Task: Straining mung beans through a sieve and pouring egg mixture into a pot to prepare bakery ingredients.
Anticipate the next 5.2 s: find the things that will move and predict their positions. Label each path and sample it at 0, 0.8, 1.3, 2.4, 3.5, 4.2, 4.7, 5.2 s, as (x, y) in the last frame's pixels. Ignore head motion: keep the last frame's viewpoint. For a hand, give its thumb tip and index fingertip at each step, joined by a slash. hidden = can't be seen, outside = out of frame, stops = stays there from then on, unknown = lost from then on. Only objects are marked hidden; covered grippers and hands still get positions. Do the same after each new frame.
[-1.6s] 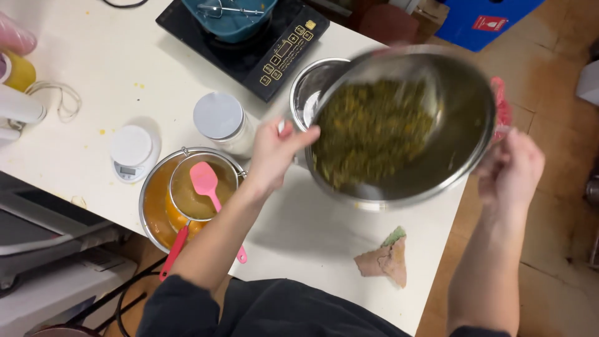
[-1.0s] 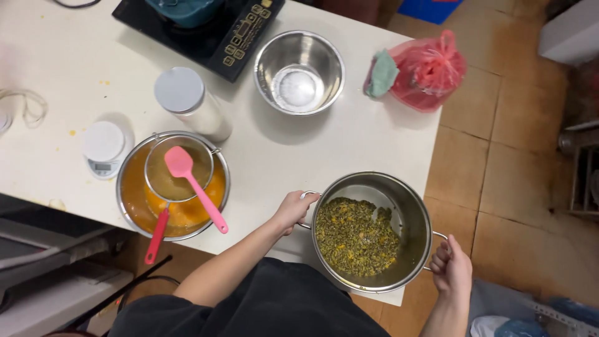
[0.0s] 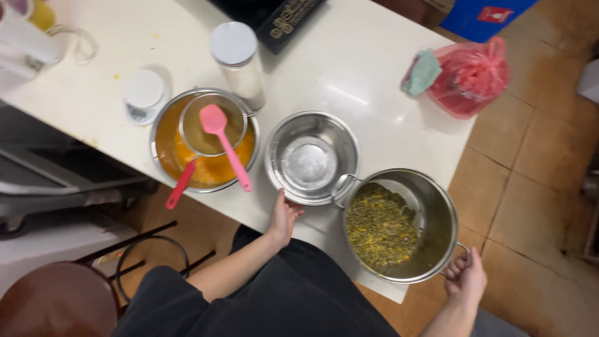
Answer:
large steel pot with two handles: (399, 226) (393, 218) (393, 218) (376, 176) (307, 100) (319, 104) (324, 101) (327, 110)
small steel mixing bowl: (312, 158) (287, 160) stops
pink silicone spatula: (225, 141) (225, 141) (447, 219) (539, 200) (370, 189) (343, 162) (344, 164) (325, 166)
left hand: (278, 191)/(292, 192) (235, 185)/(241, 197) (293, 211)/(301, 206) (317, 160)/(305, 161) (251, 132)/(235, 135) (253, 137)/(237, 137) (255, 133)/(236, 134) (259, 136)/(240, 136)
right hand: (475, 248)/(465, 257) (220, 157)/(236, 165) (405, 234)/(401, 247) (475, 214)/(466, 222) (354, 220)/(357, 226) (344, 181)/(351, 169) (345, 188)/(351, 177) (345, 191)/(348, 184)

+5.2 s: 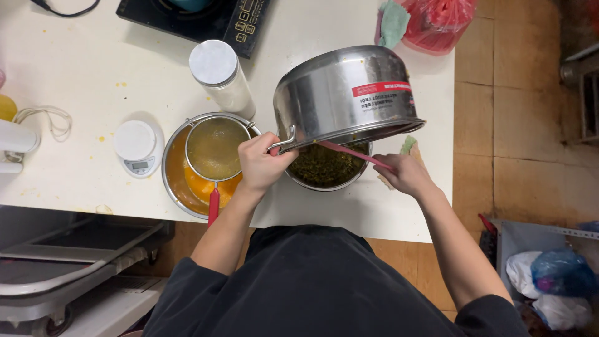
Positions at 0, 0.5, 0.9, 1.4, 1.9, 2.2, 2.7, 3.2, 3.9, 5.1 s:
large steel pot with two handles: (346, 98) (347, 105) (347, 103) (345, 101) (344, 102) (342, 100) (345, 97) (353, 104) (362, 102) (358, 96)
pink silicone spatula: (348, 152) (344, 166) (341, 166) (338, 168) (376, 169) (371, 170) (346, 176) (354, 151) (325, 164) (335, 162)
right hand: (377, 167)/(376, 160) (370, 188)/(369, 179) (373, 187)/(371, 177) (366, 200)/(367, 189) (393, 210)/(396, 199) (386, 208)/(389, 198) (366, 209)/(368, 198) (370, 186)/(372, 174) (347, 207)/(347, 187) (352, 207)/(356, 188)

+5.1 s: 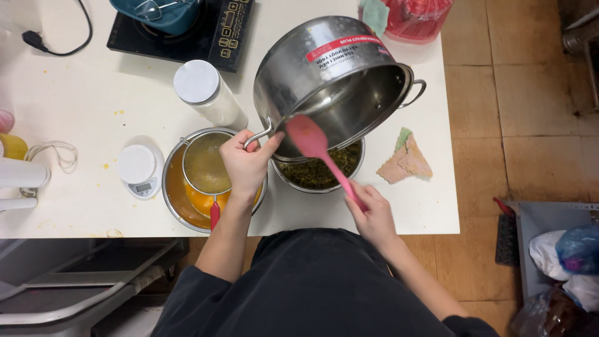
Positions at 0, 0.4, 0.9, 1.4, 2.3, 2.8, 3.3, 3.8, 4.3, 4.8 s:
large steel pot with two handles: (331, 89) (334, 94) (330, 95) (337, 98) (345, 83) (340, 81) (335, 75) (334, 72) (345, 72) (346, 71)
pink silicone spatula: (325, 157) (358, 125) (339, 142) (354, 133) (344, 148) (363, 147) (363, 156) (355, 161) (345, 169) (348, 158)
left hand: (278, 136)/(260, 153) (281, 133)/(263, 150) (283, 132)/(260, 153) (295, 133)/(269, 152) (300, 131)/(267, 148) (299, 128)/(266, 146) (301, 125)/(268, 144) (301, 123)/(270, 142) (307, 123)/(274, 139) (309, 124)/(274, 141)
right hand: (347, 199)/(349, 180) (384, 162)/(382, 144) (366, 173)/(364, 158) (375, 168)/(371, 150) (376, 168)/(365, 162) (393, 177)/(386, 166) (388, 188)/(385, 176) (380, 192)/(376, 181) (377, 196)/(371, 185) (378, 188)/(373, 178)

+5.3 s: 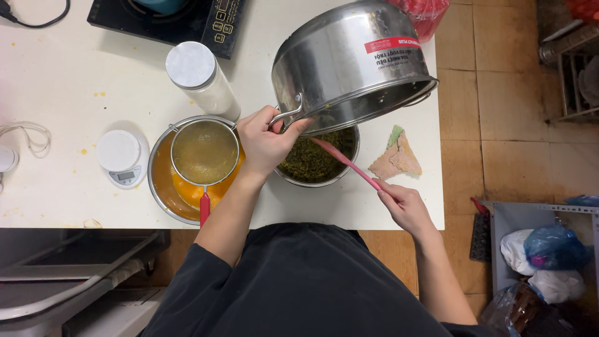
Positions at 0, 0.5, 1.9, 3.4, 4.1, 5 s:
large steel pot with two handles: (352, 66) (351, 68) (352, 64) (369, 49) (355, 57) (364, 50)
pink silicone spatula: (347, 162) (349, 158) (333, 169) (323, 82) (345, 83) (345, 104)
left hand: (308, 118)/(270, 134) (307, 117)/(269, 133) (303, 112)/(269, 130) (323, 44)/(284, 45) (308, 55)/(276, 61) (304, 86)/(274, 95)
right hand: (380, 193)/(375, 180) (380, 189)/(376, 175) (360, 195)/(356, 182) (364, 109)/(358, 95) (381, 125)/(375, 107) (372, 141)/(370, 126)

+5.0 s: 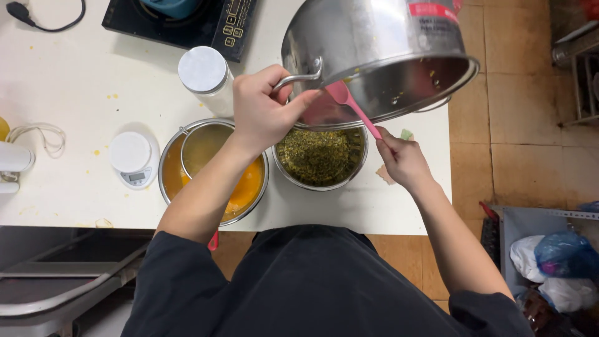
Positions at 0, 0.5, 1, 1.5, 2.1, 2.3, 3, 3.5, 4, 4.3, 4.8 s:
large steel pot with two handles: (376, 54) (380, 53) (380, 53) (381, 56) (359, 65) (335, 67) (144, 173) (90, 164) (69, 136) (146, 118) (318, 108)
pink silicone spatula: (354, 106) (354, 131) (357, 144) (363, 145) (385, 122) (369, 117) (256, 115) (237, 143) (254, 129) (232, 92) (375, 51)
left hand: (316, 90)/(285, 99) (317, 96)/(282, 106) (317, 94)/(280, 105) (319, 95)/(283, 105) (304, 109)/(269, 125) (267, 121)/(228, 144) (137, 237)/(101, 279) (97, 226)/(60, 259) (59, 177)/(27, 202) (72, 154)/(43, 182) (219, 82)/(209, 93)
right hand: (381, 143)/(379, 128) (391, 157)/(384, 144) (391, 169)/(384, 156) (397, 176)/(392, 162) (403, 166)/(399, 154) (391, 165)/(384, 151) (264, 121)/(250, 105) (280, 152)/(267, 140) (287, 163)/(289, 160) (267, 130)/(271, 129) (417, 89)/(413, 90)

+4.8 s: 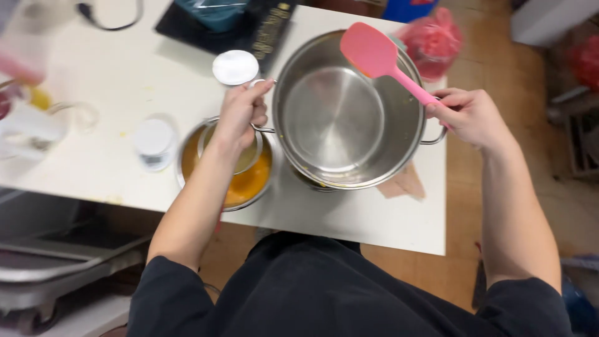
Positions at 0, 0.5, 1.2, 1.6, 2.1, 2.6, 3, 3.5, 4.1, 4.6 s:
large steel pot with two handles: (347, 110) (447, 115) (448, 149) (304, 160) (75, 108) (144, 95) (141, 97) (137, 81) (150, 62) (147, 76)
pink silicone spatula: (397, 74) (492, 93) (557, 128) (418, 61) (148, 41) (191, 42) (191, 53) (183, 62) (210, 37) (224, 43)
left hand: (268, 81)/(257, 89) (398, 84)/(391, 90) (386, 115)/(380, 125) (184, 185)/(194, 190) outside (97, 85)/(99, 93) (93, 85)/(94, 93) (109, 144)/(111, 146) (104, 63)/(122, 73) (92, 86)/(99, 100)
right hand: (430, 107)/(426, 109) (508, 123)/(502, 128) (550, 141)/(528, 146) (412, 110)/(404, 113) (159, 55)/(165, 74) (199, 69)/(206, 81) (199, 79)/(205, 90) (189, 96)/(194, 103) (211, 62)/(215, 76) (225, 63)/(222, 76)

